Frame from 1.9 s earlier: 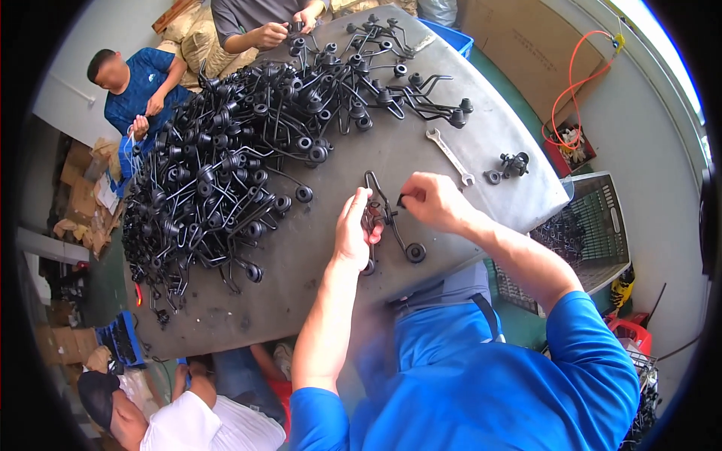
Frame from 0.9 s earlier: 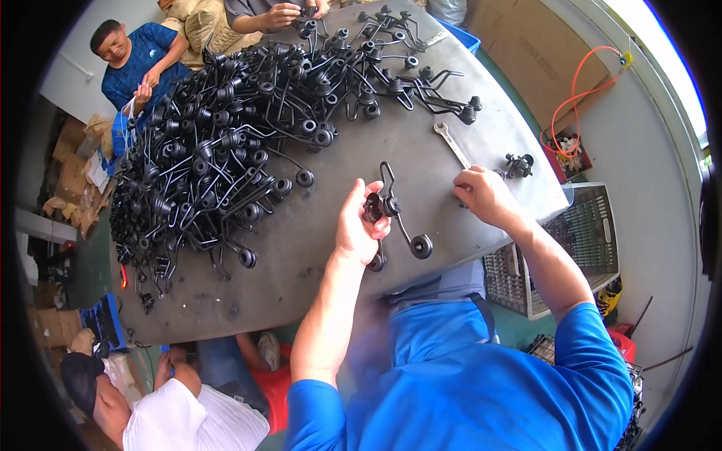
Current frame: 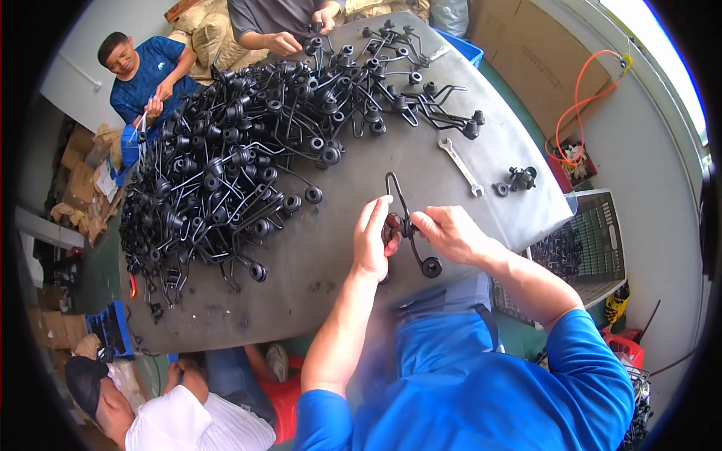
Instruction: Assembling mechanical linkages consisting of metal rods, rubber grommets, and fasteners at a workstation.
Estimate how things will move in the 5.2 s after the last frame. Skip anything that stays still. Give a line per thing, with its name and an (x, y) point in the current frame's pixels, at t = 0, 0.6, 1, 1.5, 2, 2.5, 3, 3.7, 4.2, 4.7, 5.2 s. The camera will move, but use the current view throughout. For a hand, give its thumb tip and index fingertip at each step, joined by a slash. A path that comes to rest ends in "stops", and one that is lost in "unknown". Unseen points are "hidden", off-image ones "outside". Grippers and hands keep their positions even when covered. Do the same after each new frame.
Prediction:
black bent wire linkage with grommets and clamp: (402, 227) (403, 221) (405, 223) (405, 220) (411, 220) (387, 217) (371, 205) (387, 211) (370, 222) (563, 190) hidden
silver open-end wrench: (460, 167) (460, 167) (460, 167) (460, 167) (460, 167) (456, 184) (452, 190) (441, 209) (454, 166) (439, 162) (439, 162)
black round cap washer: (407, 227) (409, 221) (410, 223) (410, 220) (416, 221) (394, 214) hidden hidden hidden hidden hidden
small black nut: (414, 227) (416, 221) (419, 224) (419, 221) (424, 219) (402, 212) (388, 194) (408, 206) hidden hidden hidden
left hand: (378, 201)/(390, 200) (375, 194)/(389, 193) (373, 196)/(393, 194) (371, 196)/(388, 193) (378, 199)/(393, 194) (358, 196)/(381, 208) (336, 195)/(359, 188) (404, 220)/(394, 199) (375, 229)/(362, 202) (490, 232)/(476, 170) (318, 169)/(291, 146)
right hand: (414, 219)/(427, 231) (419, 211)/(422, 231) (424, 206)/(427, 225) (424, 207)/(429, 226) (420, 207)/(428, 227) (474, 197)/(474, 184) (468, 208)/(466, 195) (461, 194)/(457, 190) (486, 160)/(477, 161) (558, 205)/(555, 203) (573, 285)/(568, 286)

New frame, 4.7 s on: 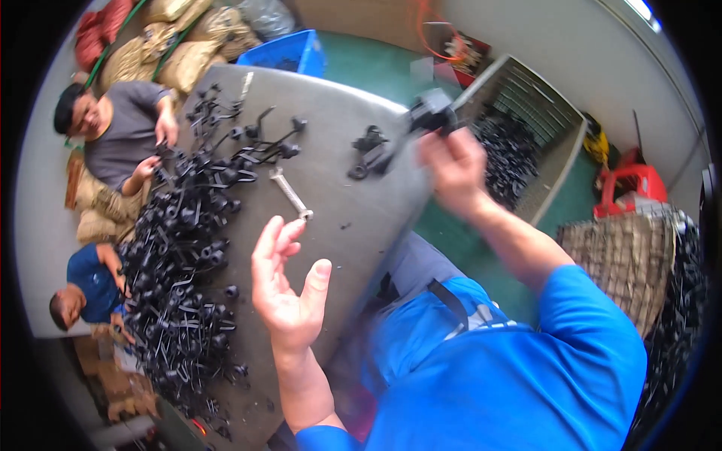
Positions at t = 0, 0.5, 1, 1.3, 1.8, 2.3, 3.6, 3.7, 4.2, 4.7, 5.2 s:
tangled bunch of black wire linkages: (203, 180) (203, 180) (188, 211) (198, 202) (208, 168) (213, 152) (210, 170) (201, 166) (208, 140) (219, 149) (219, 149)
left hand: (328, 260)/(275, 218) (222, 270)/(196, 266) (194, 229)/(179, 252) (205, 220)/(192, 235) (217, 182)/(200, 198) (223, 167)/(212, 175) (223, 199)/(221, 205) (216, 194)/(212, 200) (239, 152)/(228, 157) (195, 244)/(191, 235) (189, 245)/(188, 240)
right hand: (425, 143)/(422, 143) (540, 169)/(536, 173) (502, 100)/(500, 92) (436, 105)/(433, 94) (430, 113)/(429, 103) (427, 117)/(426, 108) (428, 119)/(427, 115) (426, 119)/(424, 114) (424, 119)/(423, 116) (415, 124)/(413, 119) (413, 128)/(411, 114)

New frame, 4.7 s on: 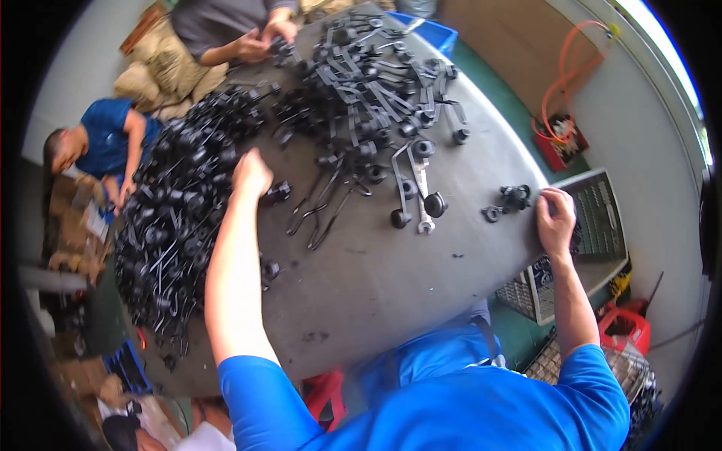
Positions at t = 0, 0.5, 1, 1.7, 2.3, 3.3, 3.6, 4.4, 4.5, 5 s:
black metal clamp: (516, 197) (516, 197) (516, 197) (522, 194) (454, 253) (401, 263) (423, 251) (442, 252) (434, 254) (391, 261)
black V-shaped wire rod with two grommets: hidden hidden hidden (344, 177) (368, 281) (397, 286) (393, 285) (378, 237) (402, 276) (402, 276)
left hand: (258, 167)/(257, 155) (248, 165)/(250, 158) (494, 226)/(499, 212) (345, 187)/(343, 177) (339, 226)/(345, 220) (375, 254)/(360, 230) (378, 241)/(363, 224) (372, 208)/(362, 194) (361, 228)/(349, 211) (390, 263)/(386, 247)
right hand: (543, 199)/(545, 195) (542, 203)/(548, 192) (520, 210)/(531, 179) (512, 200)/(518, 184) (452, 264)/(448, 229) (402, 267)/(401, 241) (427, 255)/(428, 232) (444, 246)/(444, 232) (436, 251)/(436, 238) (398, 266)/(388, 249)

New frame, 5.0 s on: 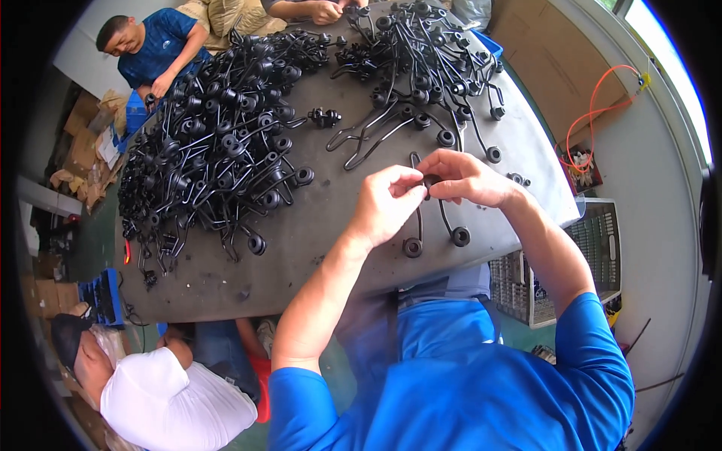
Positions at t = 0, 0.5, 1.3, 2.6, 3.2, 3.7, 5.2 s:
black metal clamp: (429, 183) (429, 198) (425, 198) (404, 194) (402, 199) (400, 197) (395, 201)
black V-shaped wire rod with two grommets: (430, 209) (430, 209) (430, 209) (419, 204) (414, 206) (408, 205) (408, 208)
black round cap washer: (514, 178) (514, 178) (514, 178) (514, 178) (514, 178) (514, 178) (498, 193)
left hand: (423, 190)/(422, 177) (407, 189)/(415, 208) (413, 191)/(421, 196) (402, 194)/(391, 176) (395, 196)/(387, 179) (389, 194)/(383, 178) (388, 174)/(397, 178)
right hand: (431, 192)/(422, 181) (429, 211)/(421, 194) (429, 210)/(424, 192) (517, 186)/(515, 169) (436, 204)/(424, 188) (431, 193)/(430, 179) (496, 202)/(496, 193)

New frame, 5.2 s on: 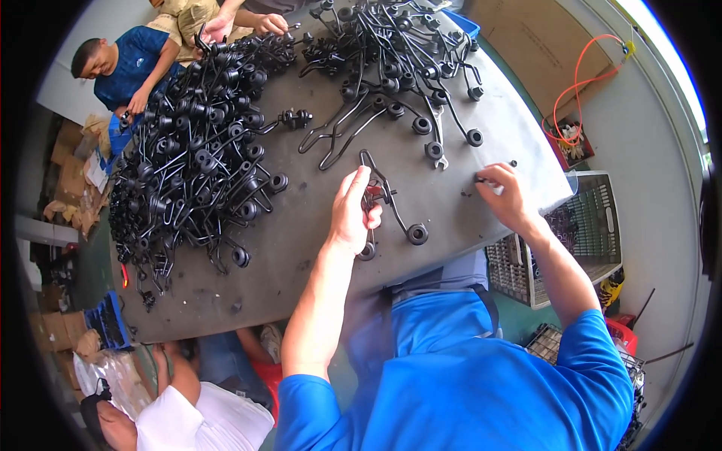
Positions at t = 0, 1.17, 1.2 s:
black V-shaped wire rod with two grommets: (385, 204) (401, 203) (402, 203)
black round cap washer: (479, 178) (401, 196) (402, 196)
small black nut: (513, 163) (485, 163) (470, 166)

